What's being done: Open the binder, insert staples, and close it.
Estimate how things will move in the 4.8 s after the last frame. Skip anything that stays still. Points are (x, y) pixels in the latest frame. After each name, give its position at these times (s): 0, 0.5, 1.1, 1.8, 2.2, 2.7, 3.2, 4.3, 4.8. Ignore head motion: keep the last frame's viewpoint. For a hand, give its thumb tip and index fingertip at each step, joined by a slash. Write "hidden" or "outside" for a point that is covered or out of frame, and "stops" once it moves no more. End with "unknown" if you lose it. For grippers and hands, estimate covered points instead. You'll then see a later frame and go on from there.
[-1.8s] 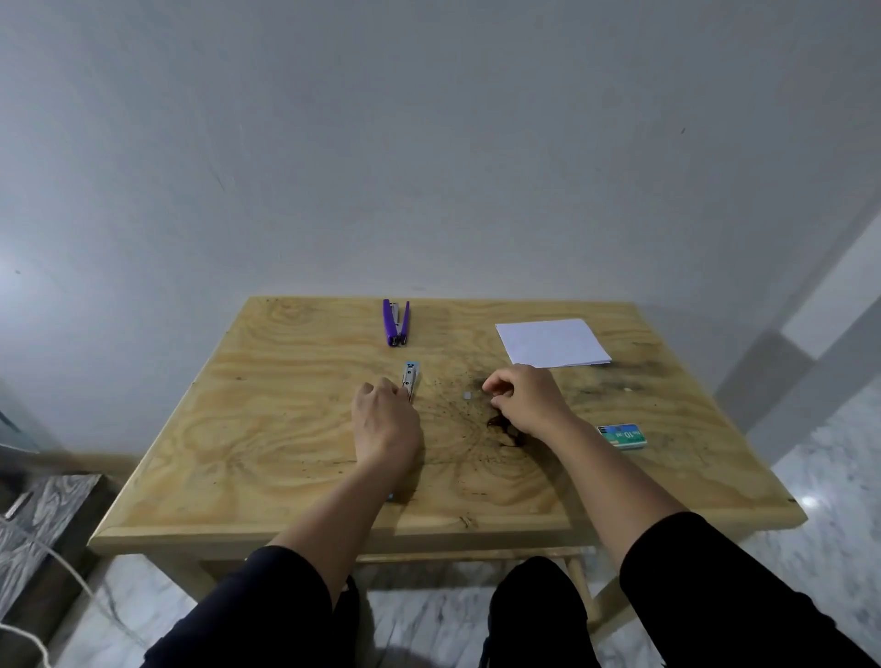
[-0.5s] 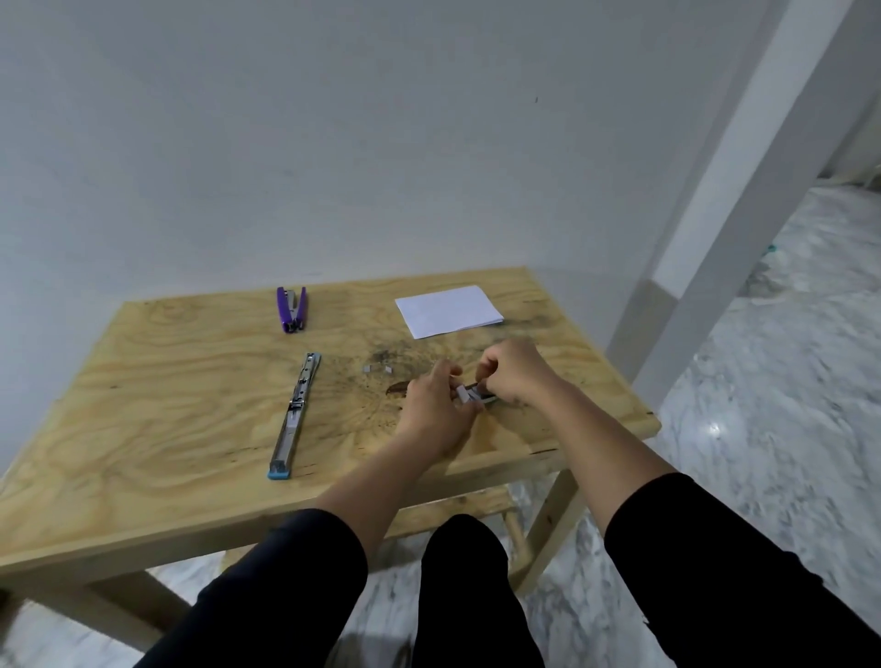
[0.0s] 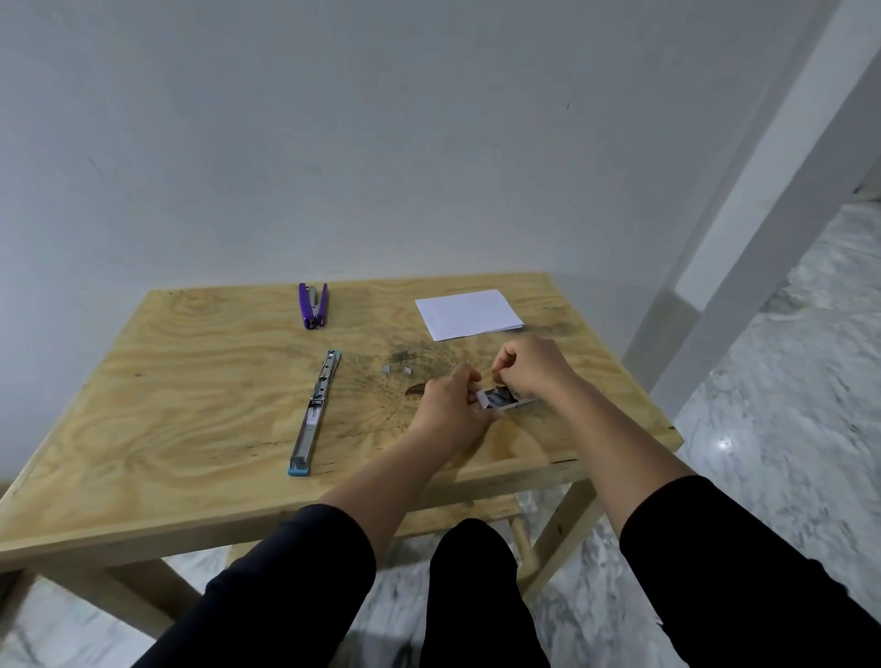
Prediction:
blue and silver stapler: (317, 408) (317, 408) (317, 408) (317, 408) (317, 408) (320, 369) (278, 385) (299, 392) (294, 395)
small green staple box: (502, 398) (502, 399) (507, 381) stops
strip of staples: hidden hidden hidden (483, 367) (419, 353) (388, 346) (369, 323) (333, 339) hidden
left hand: (495, 405)/(478, 375) (492, 401)/(479, 382) (455, 384)/(433, 372) (450, 385)/(450, 386) (406, 358)/(407, 346) (320, 368)/(320, 369) (314, 304)/(313, 338) (320, 340)/(356, 349) (323, 348)/(362, 347)
right hand: (502, 372)/(491, 375) (518, 384)/(508, 383) (495, 383)/(498, 387) (490, 366)/(491, 371) (428, 356)/(417, 351) (399, 347)/(381, 344) (366, 332)/(357, 322) (331, 339)/(330, 336) (335, 355)/(325, 348)

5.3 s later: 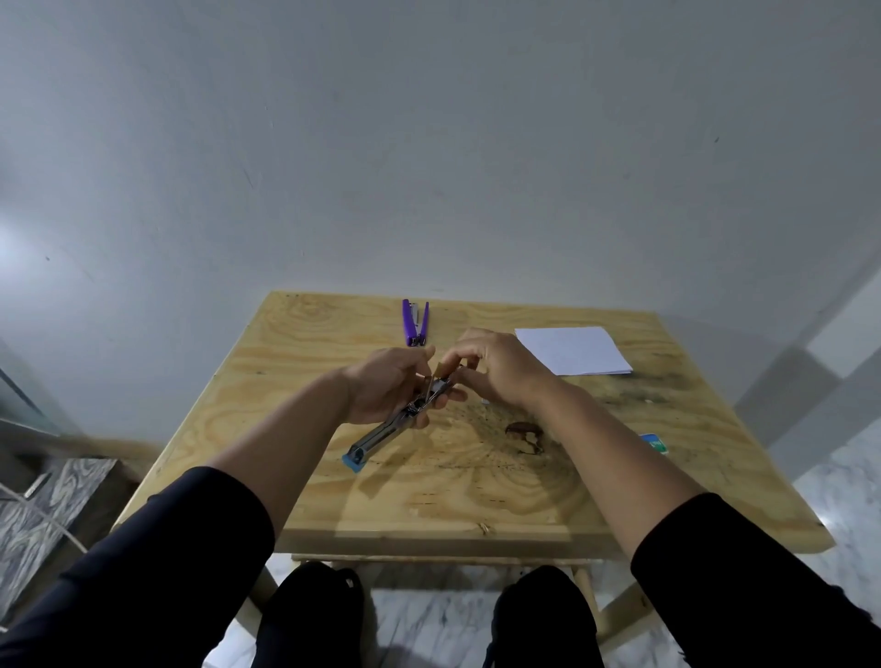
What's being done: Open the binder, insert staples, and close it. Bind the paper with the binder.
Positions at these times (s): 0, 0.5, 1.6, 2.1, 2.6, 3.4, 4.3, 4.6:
blue and silver stapler: (401, 420) (408, 421) (530, 348) (592, 361) (590, 365) (621, 354) (597, 339) (608, 324)
white paper sheets: (574, 350) (574, 350) (574, 350) (575, 343) (577, 337) (569, 300) (526, 334) (535, 328)
left hand: (432, 364)/(457, 376) (439, 367)/(454, 386) (457, 334)/(472, 370) (530, 346)/(520, 361) (534, 342)/(525, 353) (539, 341)/(535, 332) (478, 317)/(485, 311) (480, 308)/(495, 304)
right hand: (450, 373)/(438, 370) (493, 359)/(455, 364) (518, 322)/(511, 344) (573, 370)/(584, 380) (578, 379)/(583, 374) (582, 323)/(584, 340) (548, 332)/(564, 331) (561, 311)/(569, 311)

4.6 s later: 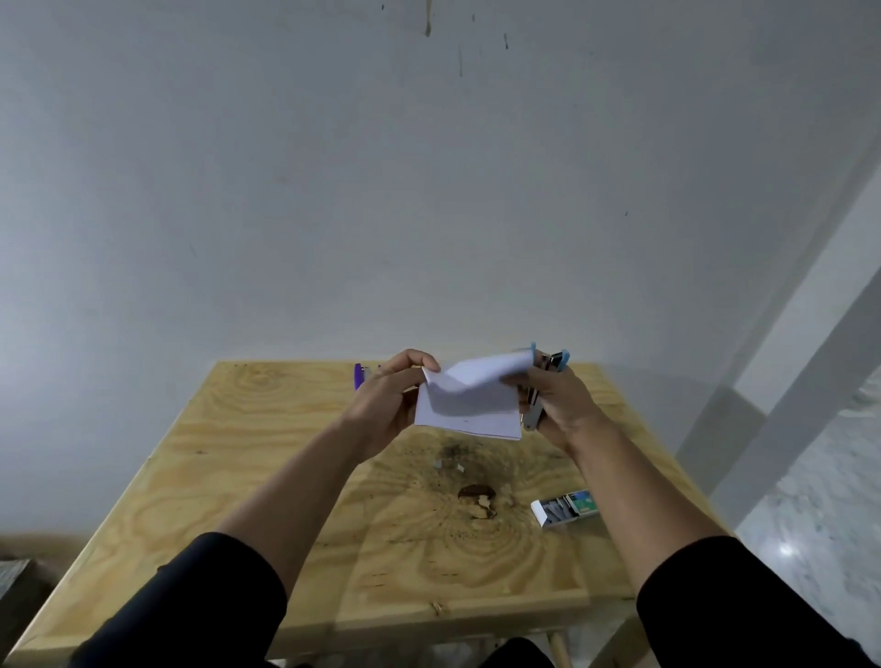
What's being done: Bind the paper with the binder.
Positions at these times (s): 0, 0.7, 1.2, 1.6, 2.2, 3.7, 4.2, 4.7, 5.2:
blue and silver stapler: (541, 386) (529, 394) (522, 386) (522, 375) (512, 413) (469, 387) (507, 391) (531, 390) (448, 365)
white paper sheets: (472, 395) (451, 372) (447, 387) (458, 398) (418, 354) (445, 343) (437, 367) (501, 412) (519, 407)
left hand: (424, 374)/(436, 371) (428, 362)/(412, 345) (424, 345)/(427, 355) (460, 368)/(438, 367) (395, 357)/(393, 374) (425, 349)/(424, 355) (400, 392)/(408, 400) (472, 412)/(477, 414) (394, 413)/(388, 422)
right hand: (501, 373)/(506, 374) (484, 358)/(485, 378) (471, 365)/(475, 374) (480, 365)/(484, 373) (500, 377)/(491, 398) (464, 364)/(452, 384) (499, 393)/(494, 389) (521, 390)/(524, 389) (444, 373)/(448, 381)

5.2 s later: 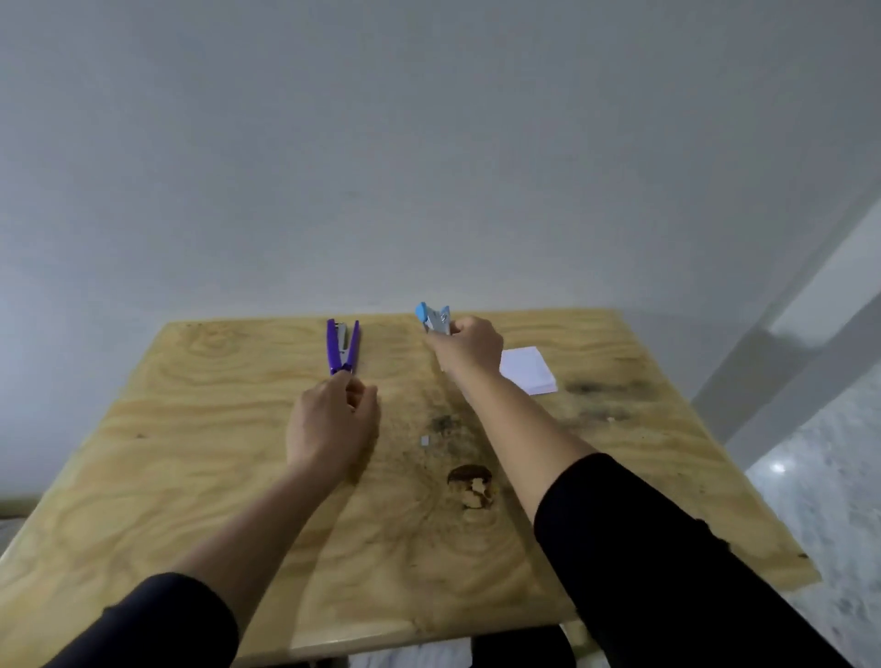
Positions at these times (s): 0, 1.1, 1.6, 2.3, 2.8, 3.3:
blue and silver stapler: (436, 322) (402, 341) stops
small green staple box: (573, 526) (573, 526) (573, 526) (573, 526) (601, 579) (614, 573)
left hand: (373, 382)/(366, 392) (335, 394)/(318, 398) (336, 393)/(318, 397) (331, 412)/(325, 411) (558, 523)/(550, 499) (546, 500)/(542, 493)
right hand: (432, 332)/(437, 341) (484, 367)/(514, 346) (485, 368)/(515, 344) (536, 367)/(543, 361) (614, 476)/(597, 444) (594, 498)/(569, 463)

